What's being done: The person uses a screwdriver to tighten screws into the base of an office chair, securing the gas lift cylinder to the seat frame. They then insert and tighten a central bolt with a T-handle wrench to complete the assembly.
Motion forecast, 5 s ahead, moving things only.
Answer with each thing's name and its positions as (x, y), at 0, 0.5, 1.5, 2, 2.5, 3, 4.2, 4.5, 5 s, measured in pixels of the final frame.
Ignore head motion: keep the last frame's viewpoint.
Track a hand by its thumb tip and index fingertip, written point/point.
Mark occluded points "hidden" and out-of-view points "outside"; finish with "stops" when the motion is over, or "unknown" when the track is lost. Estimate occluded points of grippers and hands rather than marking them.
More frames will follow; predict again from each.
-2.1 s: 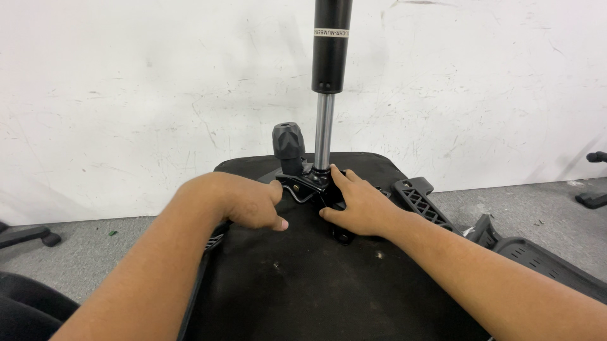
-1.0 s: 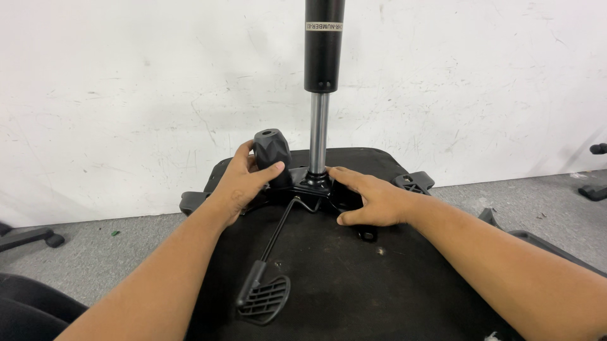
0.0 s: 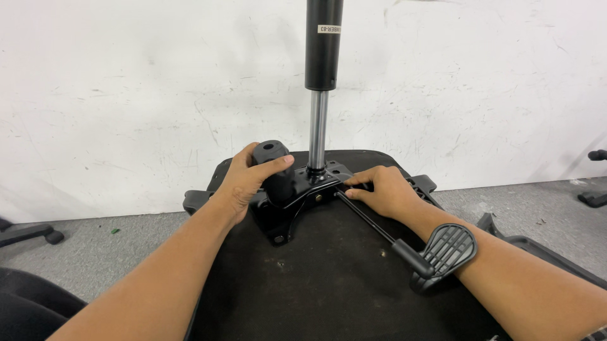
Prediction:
black chair tilt mechanism with gas lift cylinder and lever: (317, 156) (318, 156) (310, 153) (309, 154) (305, 151) (304, 149) (305, 148) (305, 149) (312, 146)
left hand: (291, 160)/(279, 153) (301, 172)/(277, 150) (310, 169)/(284, 156) (303, 175)/(290, 160) (311, 170)/(294, 161) (317, 170)/(301, 161) (314, 173)/(300, 164) (315, 173)/(299, 163) (331, 202)/(307, 158)
right hand: (348, 195)/(345, 184) (359, 184)/(352, 188) (411, 152)/(389, 156) (445, 145)/(452, 179) (439, 146)/(441, 159) (412, 155)/(419, 167) (422, 162)/(428, 165) (412, 161)/(418, 165) (414, 157)/(428, 156)

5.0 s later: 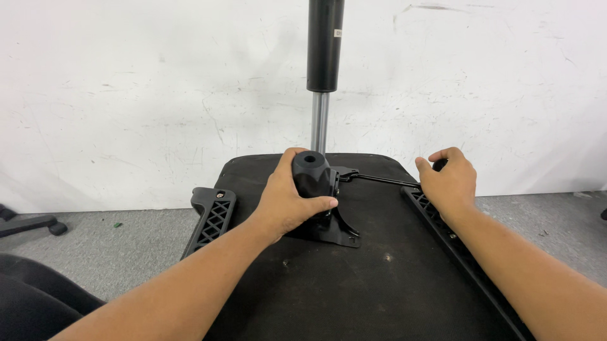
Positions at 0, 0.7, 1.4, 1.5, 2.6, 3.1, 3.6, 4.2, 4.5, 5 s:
left hand: (336, 204)/(314, 159) (357, 207)/(327, 162) (361, 207)/(345, 175) (357, 206)/(345, 179) stops
right hand: (420, 162)/(434, 162) (435, 161)/(454, 163) (394, 163)/(404, 154) (380, 168)/(385, 179) (360, 170)/(364, 168) (332, 141)/(336, 172) (354, 182)/(354, 183) (357, 182)/(355, 186) stops

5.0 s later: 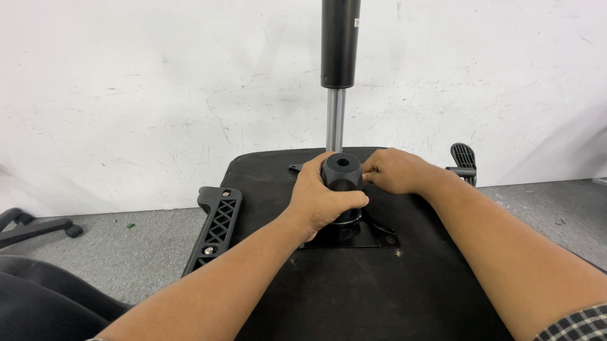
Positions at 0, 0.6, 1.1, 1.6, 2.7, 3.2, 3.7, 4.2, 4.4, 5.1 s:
black chair tilt mechanism with gas lift cylinder and lever: (335, 145) (335, 146) (335, 146) (334, 145) (334, 146) (334, 144) (317, 145) stops
left hand: (364, 201)/(355, 178) (364, 202)/(355, 179) (364, 202)/(354, 179) (362, 202)/(354, 177) (363, 201)/(354, 179) (360, 203)/(352, 178) (309, 200)/(317, 170) (324, 182)/(313, 159) (320, 174)/(298, 161) (295, 166)/(291, 145)
right hand: (363, 179)/(361, 183) (367, 182)/(361, 180) (365, 181)/(373, 191) (366, 181)/(361, 177) (364, 182)/(359, 180) (364, 183)/(356, 176) (360, 185)/(361, 181) (393, 192)/(389, 185) (393, 191)/(387, 183) (396, 207)/(400, 206)

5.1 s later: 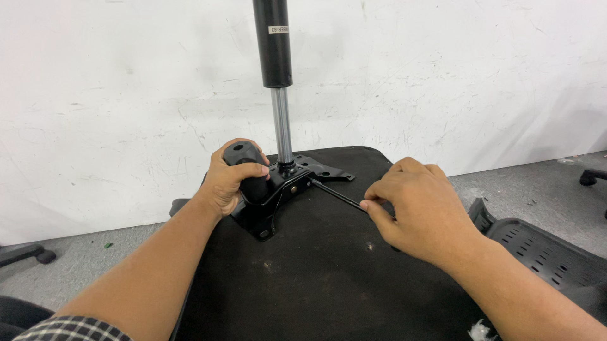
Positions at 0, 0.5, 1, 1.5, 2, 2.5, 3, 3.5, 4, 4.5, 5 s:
black chair tilt mechanism with gas lift cylinder and lever: (285, 150) (280, 153) (280, 151) (280, 152) (280, 153) (280, 153) (281, 153) (281, 153) (279, 153) (288, 154) (302, 152)
left hand: (266, 172)/(260, 151) (266, 164)/(236, 153) (262, 161)/(234, 152) (259, 167)/(238, 152) (258, 167)/(239, 155) (259, 167)/(239, 155) (259, 167)/(239, 156) (260, 170)/(242, 156) (260, 168)/(241, 155) (275, 168)/(258, 160) (318, 192)/(308, 181)
right hand: (363, 203)/(369, 202) (370, 217)/(380, 209) (351, 282)/(364, 248) (345, 306)/(338, 251) (346, 296)/(370, 277) (329, 282)/(358, 274) (339, 275)/(376, 282) (327, 266)/(376, 270) (325, 268)/(368, 273) (365, 248)/(394, 244) (393, 184)/(437, 193)

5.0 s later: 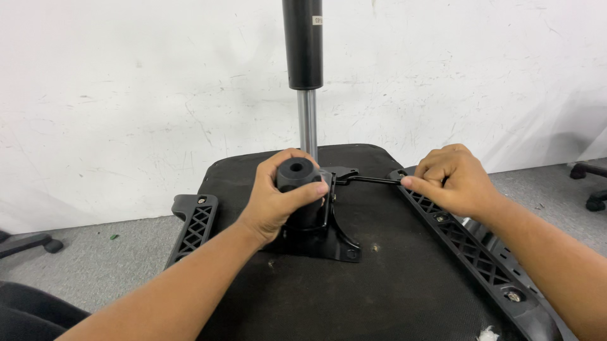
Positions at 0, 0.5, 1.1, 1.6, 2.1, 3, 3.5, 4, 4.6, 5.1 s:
left hand: (326, 189)/(316, 177) (340, 194)/(328, 181) (337, 201)/(327, 186) (337, 200)/(328, 185) (337, 201)/(328, 185) (338, 200)/(328, 184) (337, 200)/(328, 184) (288, 151)/(291, 156) (316, 160)/(313, 182) (309, 150)/(314, 185)
right hand: (400, 183)/(445, 194) (352, 166)/(387, 179) (343, 177)/(372, 198) (354, 181)/(374, 196) (349, 180)/(367, 193) (349, 180)/(369, 194) (353, 179)/(374, 198) (348, 172)/(381, 196) (350, 180)/(364, 187) (353, 184)/(360, 185)

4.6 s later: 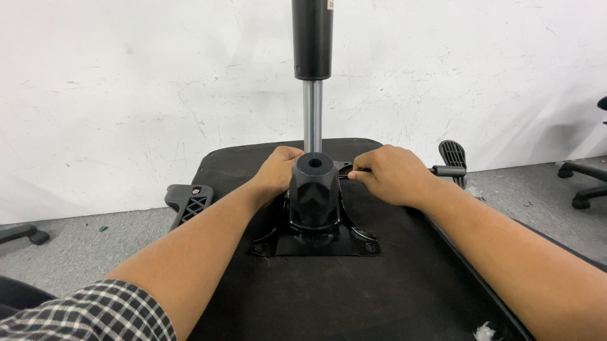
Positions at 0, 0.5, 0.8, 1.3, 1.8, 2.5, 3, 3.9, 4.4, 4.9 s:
black chair tilt mechanism with gas lift cylinder and lever: (313, 142) (312, 143) (314, 145) (316, 145) (315, 145) (321, 146) (316, 146) (315, 156) stops
left hand: (316, 154)/(312, 176) (309, 143)/(313, 179) (308, 144)/(310, 170) (284, 162)/(292, 168) (319, 98)/(329, 123) (329, 100)/(328, 131) (312, 114)/(326, 135) (276, 175)/(290, 168) (287, 180)/(294, 168) (290, 181)/(286, 174)
right hand: (349, 175)/(363, 181) (353, 178)/(359, 180) (354, 179)/(359, 181) (356, 182)/(358, 180) (351, 180)/(358, 180) (353, 177)/(361, 182) (341, 145)/(336, 129) (284, 87)/(305, 114) (284, 89)/(306, 118) (284, 93)/(307, 120)

